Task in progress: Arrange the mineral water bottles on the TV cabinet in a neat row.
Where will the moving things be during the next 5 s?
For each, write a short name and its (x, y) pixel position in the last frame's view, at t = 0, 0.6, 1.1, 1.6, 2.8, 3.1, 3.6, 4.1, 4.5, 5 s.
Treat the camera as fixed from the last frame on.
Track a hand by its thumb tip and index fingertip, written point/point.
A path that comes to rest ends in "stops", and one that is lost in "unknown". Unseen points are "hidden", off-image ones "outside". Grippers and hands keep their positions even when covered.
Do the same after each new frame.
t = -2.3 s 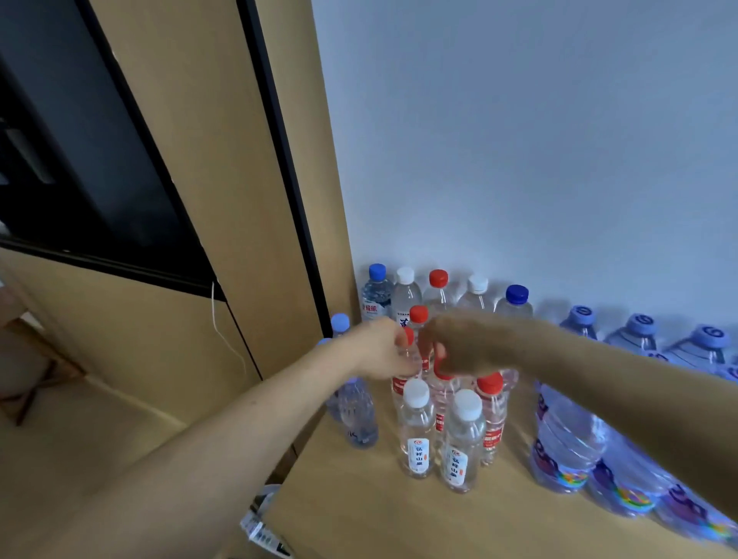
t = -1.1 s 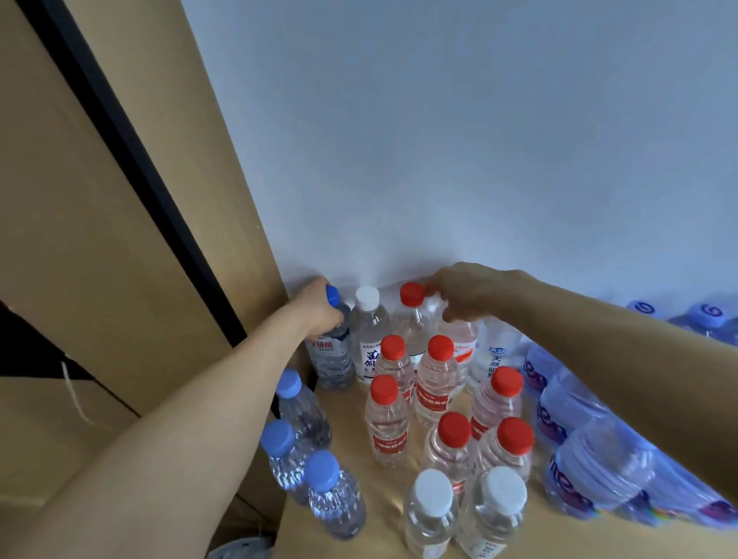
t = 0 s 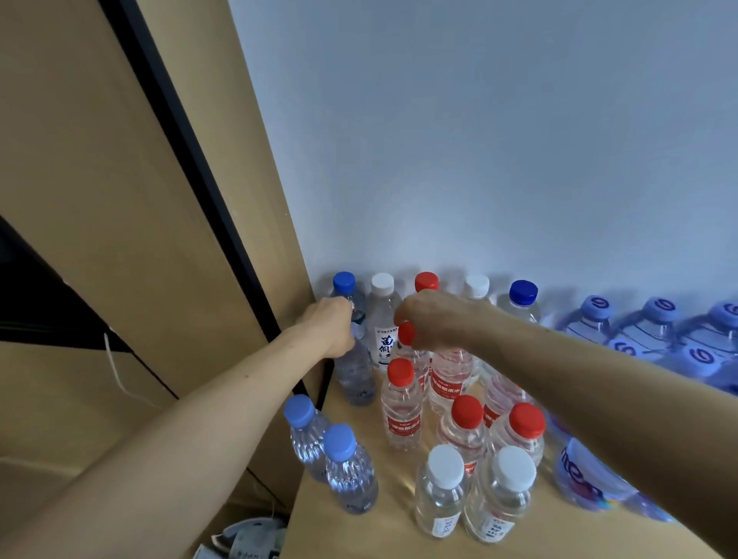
small ribbed bottle with light blue cap: (354, 364) (340, 367) (362, 369) (358, 368) (358, 368) (358, 369) (331, 369) (334, 372) (341, 362) (341, 362)
small ribbed bottle with light blue cap: (310, 438) (310, 438) (310, 438) (310, 437) (380, 398) (392, 391) (370, 371) (369, 371) (376, 366) (376, 366)
small ribbed bottle with light blue cap: (351, 471) (351, 471) (351, 471) (351, 471) (351, 471) (351, 471) (351, 471) (351, 471) (350, 476) (397, 389)
small red-capped bottle with red label: (413, 361) (376, 365) (422, 365) (424, 373) (424, 373) (424, 373) (424, 373) (424, 373) (420, 355) (475, 378)
left hand: (344, 333)/(340, 332) (332, 345)/(329, 335) (351, 343)/(350, 337) (326, 414)/(302, 398) (374, 347)/(361, 342) (354, 343)/(367, 333) (328, 340)/(327, 334) (327, 345)/(331, 324) (359, 468)/(349, 433) (393, 351)/(395, 355)
right hand: (411, 333)/(403, 327) (377, 328)/(376, 326) (422, 344)/(417, 331) (377, 382)/(360, 344) (370, 371)/(368, 336) (388, 349)/(375, 340) (373, 332)/(365, 328) (359, 335)/(358, 323) (428, 341)/(422, 337) (479, 356)/(457, 330)

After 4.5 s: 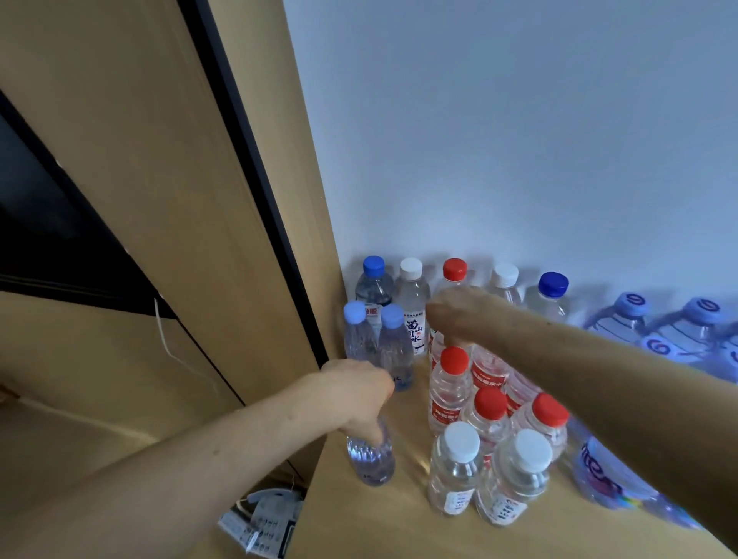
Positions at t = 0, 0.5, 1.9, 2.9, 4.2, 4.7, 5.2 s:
small ribbed bottle with light blue cap: (369, 447) (421, 371) (451, 356) stops
small red-capped bottle with red label: (443, 342) (498, 368) (503, 366) (525, 352) stops
small red-capped bottle with red label: (490, 367) (490, 367) (490, 367) (585, 363) hidden (584, 360) hidden
small red-capped bottle with red label: (450, 391) (450, 391) (487, 379) (500, 360) hidden hidden (488, 340)
small red-capped bottle with red label: (522, 390) (522, 390) (522, 390) (522, 390) (522, 390) (583, 422) (568, 413)
small red-capped bottle with red label: (485, 422) (485, 422) (485, 422) (485, 422) (463, 394) stops
small red-capped bottle with red label: (539, 426) (539, 426) (539, 426) (539, 426) (507, 397) stops
left hand: (378, 438)/(370, 406) (417, 333)/(419, 336) (466, 369)/(454, 360) (525, 320)/(521, 313) (474, 371)/(462, 365) (491, 375)/(490, 356) (473, 375)/(468, 373)
right hand: (452, 326)/(447, 322) (503, 344)/(482, 318) (510, 334)/(501, 328) (563, 336)/(563, 322) (504, 372)/(493, 345) (563, 368)/(594, 370) (580, 359)/(592, 376)

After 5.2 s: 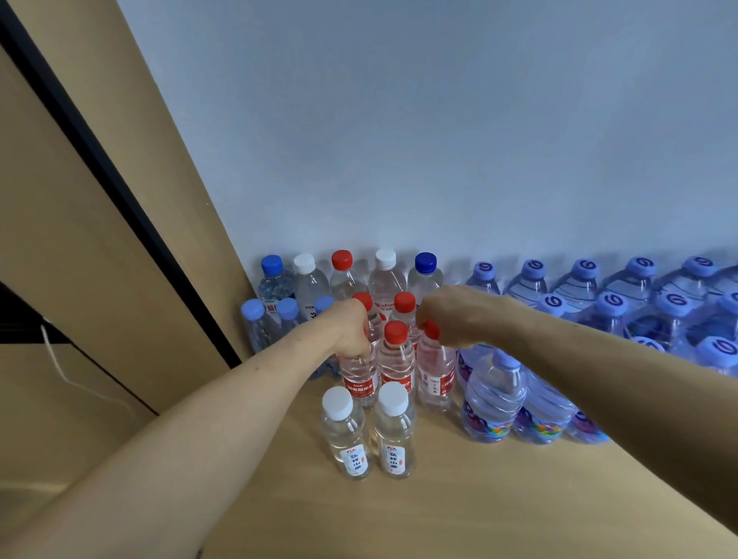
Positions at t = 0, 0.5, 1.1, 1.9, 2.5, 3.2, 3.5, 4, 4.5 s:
small red-capped bottle with red label: hidden hidden (435, 318) (423, 327) (428, 324) (433, 321) stops
small white-capped bottle with white label: (346, 432) (346, 432) (346, 432) (346, 432) (346, 432) (347, 434) (289, 396) (290, 370) (288, 364)
small white-capped bottle with white label: (393, 431) (393, 431) (393, 431) (393, 431) (393, 431) (391, 438) (318, 413) (310, 370) (306, 366)
left hand: (362, 349)/(357, 348) (404, 342)/(404, 328) (350, 307)/(356, 299) (351, 320)/(348, 306) (360, 352)/(359, 335) (359, 450)/(352, 417) (283, 397)/(279, 380) (276, 367)/(282, 346) (272, 348)/(275, 331)
right hand: (439, 320)/(445, 331) (428, 338)/(432, 327) (444, 312)/(438, 307) (425, 311)/(419, 305) (413, 339)/(407, 309) (377, 418)/(368, 389) (311, 386)/(306, 364) (308, 337)/(297, 329) (312, 333)/(303, 321)

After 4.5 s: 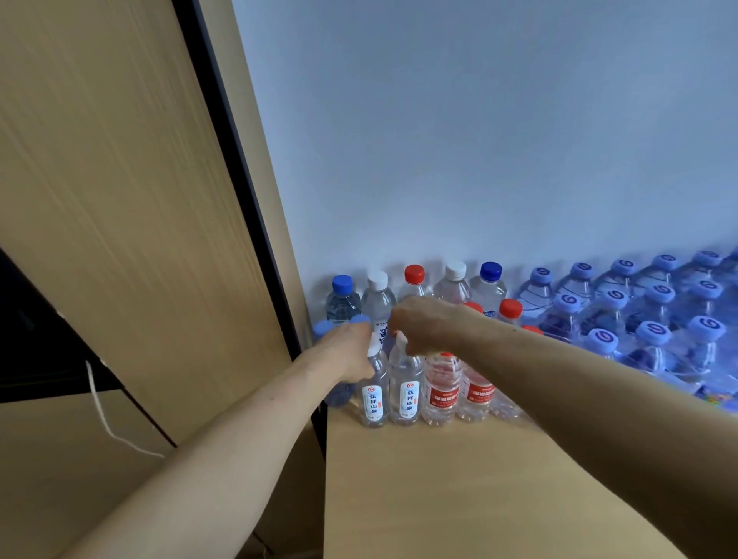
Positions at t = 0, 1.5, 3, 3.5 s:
small red-capped bottle with red label: (511, 383) (511, 376) (533, 382) (512, 374)
small white-capped bottle with white label: (405, 379) (421, 390) stops
left hand: (366, 365)/(367, 348) (450, 346)/(448, 332) outside (427, 401)/(416, 373)
right hand: (408, 345)/(391, 336) (521, 350)/(505, 327) (607, 367)/(557, 350) (530, 335)/(505, 325)

